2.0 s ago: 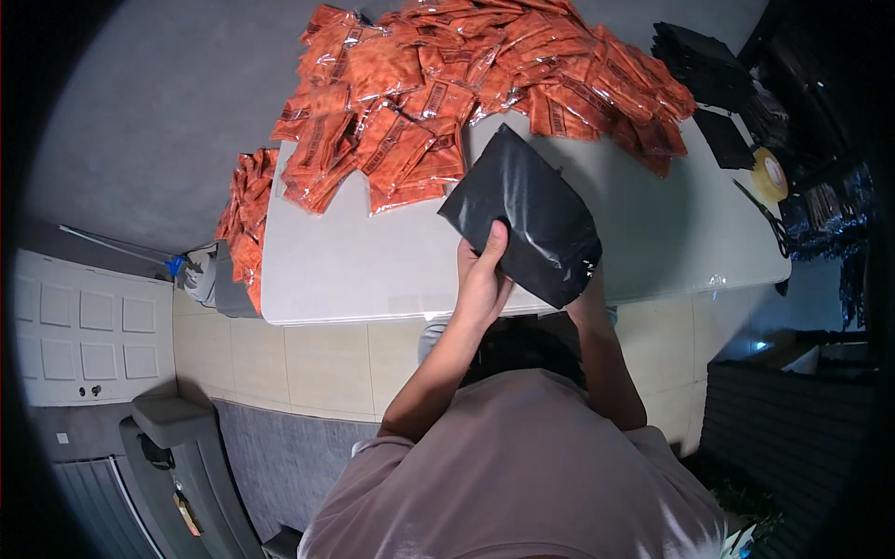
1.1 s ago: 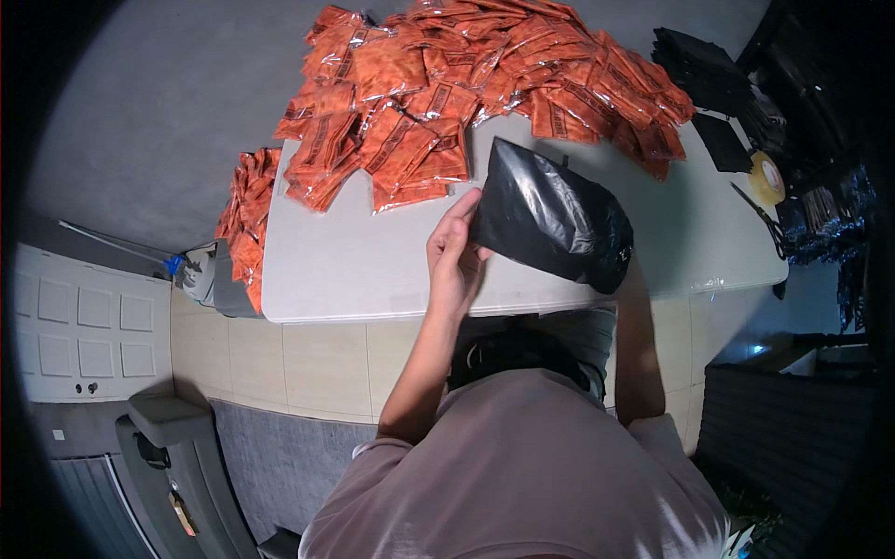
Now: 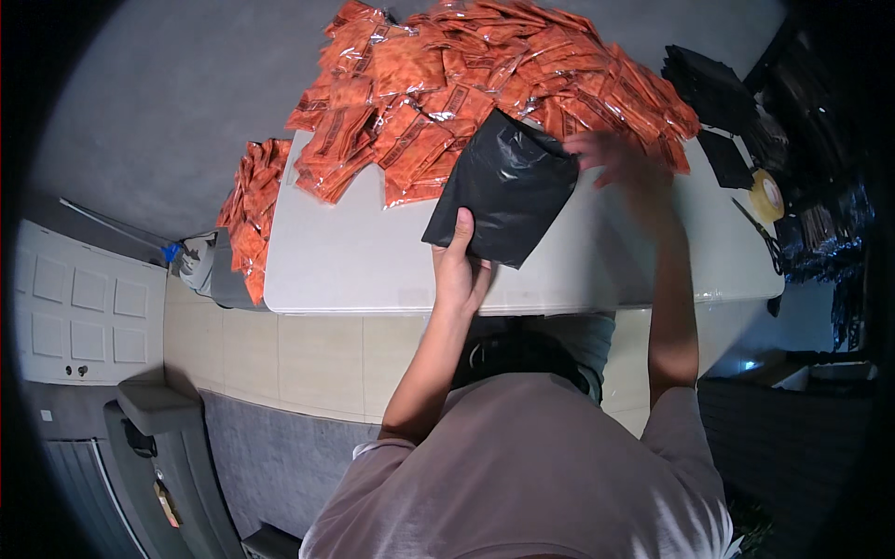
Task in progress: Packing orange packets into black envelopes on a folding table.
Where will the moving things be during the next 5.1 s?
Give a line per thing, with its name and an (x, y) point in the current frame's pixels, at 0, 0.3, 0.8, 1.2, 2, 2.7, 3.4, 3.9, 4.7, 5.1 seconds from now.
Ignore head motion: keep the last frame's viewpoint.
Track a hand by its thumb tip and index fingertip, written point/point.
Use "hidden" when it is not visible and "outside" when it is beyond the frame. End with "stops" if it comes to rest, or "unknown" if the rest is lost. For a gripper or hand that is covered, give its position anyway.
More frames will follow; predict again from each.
black plastic envelope: (505, 189) (521, 170) (521, 196) (534, 210) (529, 227) (530, 227) (535, 235) (534, 236) (542, 204) (532, 173)
left hand: (469, 210)/(471, 190) (455, 210)/(472, 191) (484, 193)/(475, 169) (503, 176)/(507, 181) (497, 178)/(491, 177) (506, 190)/(497, 163) (487, 235)/(484, 211) (488, 236)/(484, 207) (492, 225)/(464, 183) (504, 152)/(494, 150)
right hand: (584, 180)/(575, 152) (563, 161)/(579, 137) (532, 187)/(531, 176) (574, 151)/(569, 185) (495, 219)/(529, 188) (489, 233)/(531, 189) (504, 239)/(515, 195) (502, 242)/(507, 200) (547, 163)/(547, 166) (573, 157)/(581, 164)

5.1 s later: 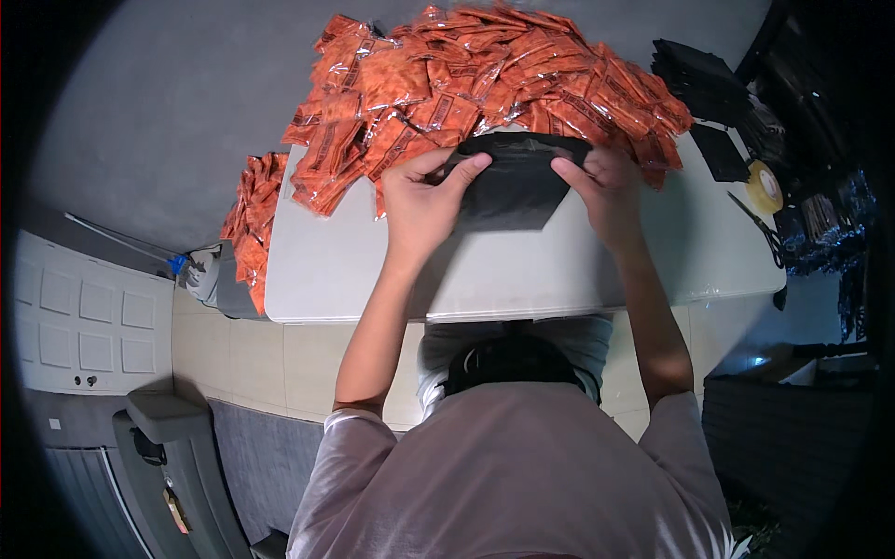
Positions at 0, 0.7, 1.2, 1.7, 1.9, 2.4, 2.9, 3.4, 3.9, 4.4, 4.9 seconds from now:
black plastic envelope: (515, 180) (509, 192) (514, 217) (514, 230) stops
left hand: (485, 161)/(476, 158) (468, 152)/(465, 160) (479, 253)/(477, 244) (478, 281)/(481, 270) (484, 284)/(481, 271) (505, 221)/(508, 179) (500, 225)/(497, 183) (502, 222)/(498, 182) (496, 227)/(495, 190) (534, 291)/(527, 254) (461, 283)/(484, 250)
right hand: (556, 161)/(565, 168) (548, 151)/(567, 173) (565, 239)/(561, 228) (559, 279)/(554, 269) (558, 281)/(557, 268) (514, 221)/(509, 187) (512, 225)/(507, 187) (510, 223)/(508, 185) (529, 214)/(538, 180) (543, 272)/(535, 241) (578, 277)/(563, 253)

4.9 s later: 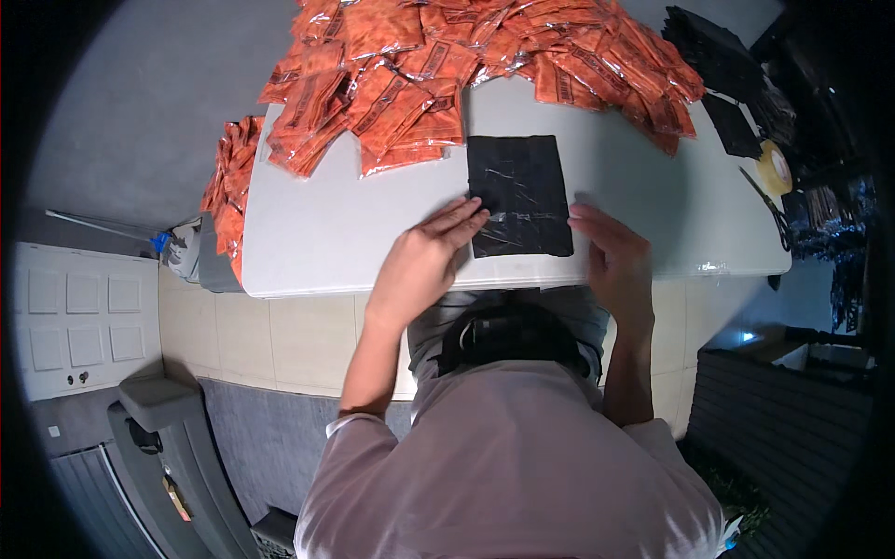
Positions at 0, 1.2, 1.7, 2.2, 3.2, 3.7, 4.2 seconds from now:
black plastic envelope: (519, 196) (517, 166) (529, 136) (528, 128) (519, 164) stops
left hand: (456, 247)/(483, 211) (475, 195)/(469, 183) (494, 111)/(476, 129) (487, 98)/(474, 101) (488, 210)/(471, 199) (484, 183)/(481, 179) (481, 184)/(493, 167)
right hand: (585, 242)/(569, 216) (566, 192)/(568, 176) (571, 124)/(601, 141) (568, 104)/(595, 129) (566, 211)/(563, 194) (558, 177)/(561, 166) (558, 180)/(563, 168)

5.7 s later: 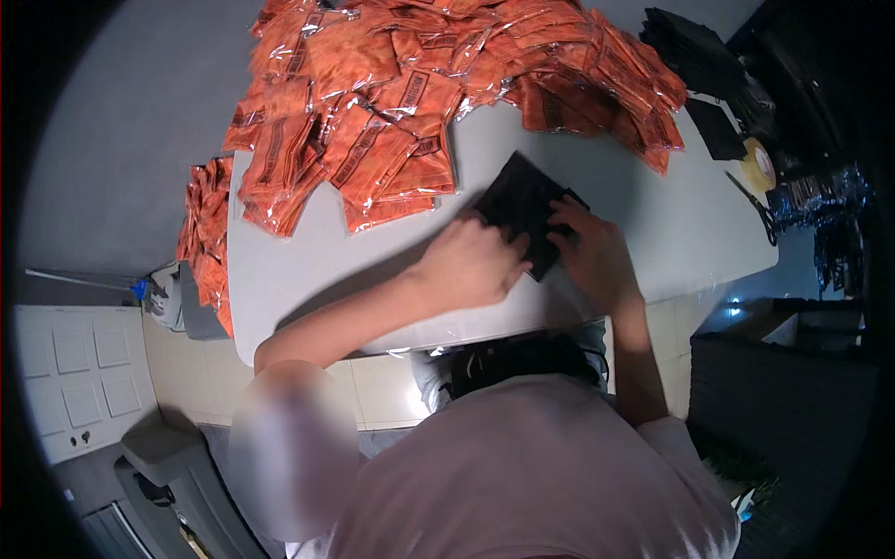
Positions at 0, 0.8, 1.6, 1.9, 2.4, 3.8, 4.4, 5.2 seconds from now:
black plastic envelope: (529, 214) (521, 238) (517, 238) (519, 238) (518, 235) stops
piece of clear tape: hidden hidden hidden hidden hidden (448, 336) (427, 334) (574, 203)
left hand: (516, 271)/(507, 251) (515, 242)/(517, 194) (535, 267)/(535, 202) (537, 269)/(536, 204) (531, 271)/(536, 206) (534, 260)/(528, 191) (537, 257)/(532, 187) (529, 261)/(530, 189)
right hand: (556, 232)/(557, 227) (557, 252)/(562, 211) (532, 269)/(568, 193) (523, 280)/(565, 196) (518, 293)/(556, 199) (553, 240)/(555, 189) (432, 357)/(422, 342) (556, 218)/(560, 201)

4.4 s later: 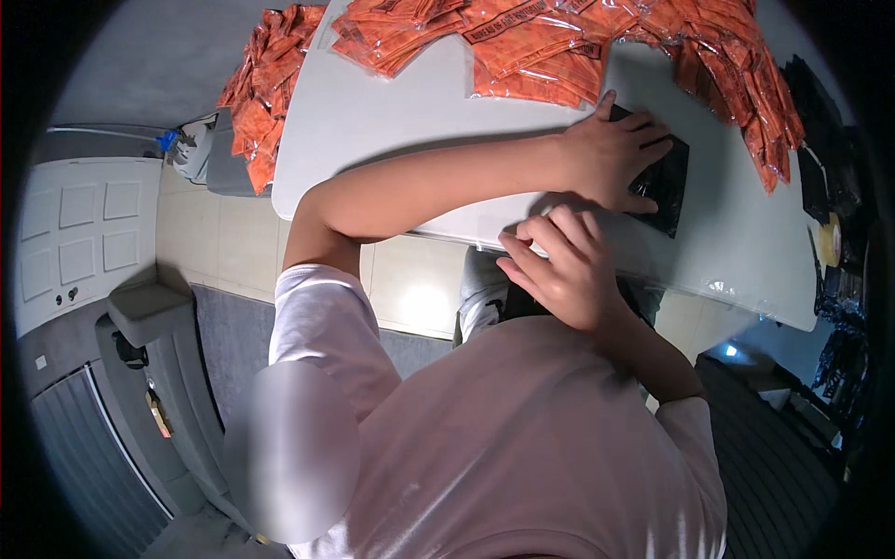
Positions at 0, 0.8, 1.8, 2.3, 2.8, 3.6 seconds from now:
piece of clear tape: (506, 239) (709, 174) (647, 170) (646, 173) (643, 177) (639, 181)
left hand: (647, 207)/(664, 139) (638, 207)/(662, 140) (638, 211)/(656, 133) (636, 210)/(657, 133) (635, 211)/(654, 131) (631, 210)/(661, 118)
right hand: (515, 265)/(514, 245) (707, 178)/(716, 165) (661, 182)/(667, 174) (661, 189)/(665, 179) (654, 191)/(659, 185) (630, 228)/(662, 172)

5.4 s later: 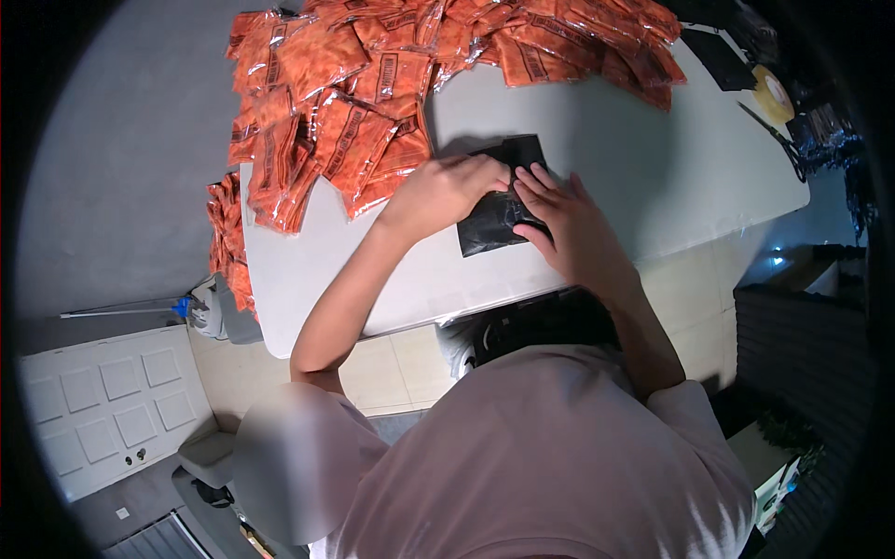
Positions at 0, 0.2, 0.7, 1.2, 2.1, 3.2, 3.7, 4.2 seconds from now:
black plastic envelope: (501, 196) (504, 196) (513, 194) (519, 195) (517, 195) (514, 196) (512, 195) (519, 203)
left hand: (492, 191)/(488, 178) (488, 213)/(490, 165) (516, 230)/(506, 152) (514, 238)/(503, 153) (514, 236)/(502, 155) (511, 235)/(500, 158) (513, 234)/(500, 159) (521, 239)/(503, 160)
right hand: (519, 232)/(521, 184) (536, 217)/(525, 165) (544, 199)/(520, 185) (530, 192)/(524, 186) (533, 193)/(521, 175) (526, 199)/(521, 191) (526, 220)/(518, 198) (513, 265)/(526, 191)

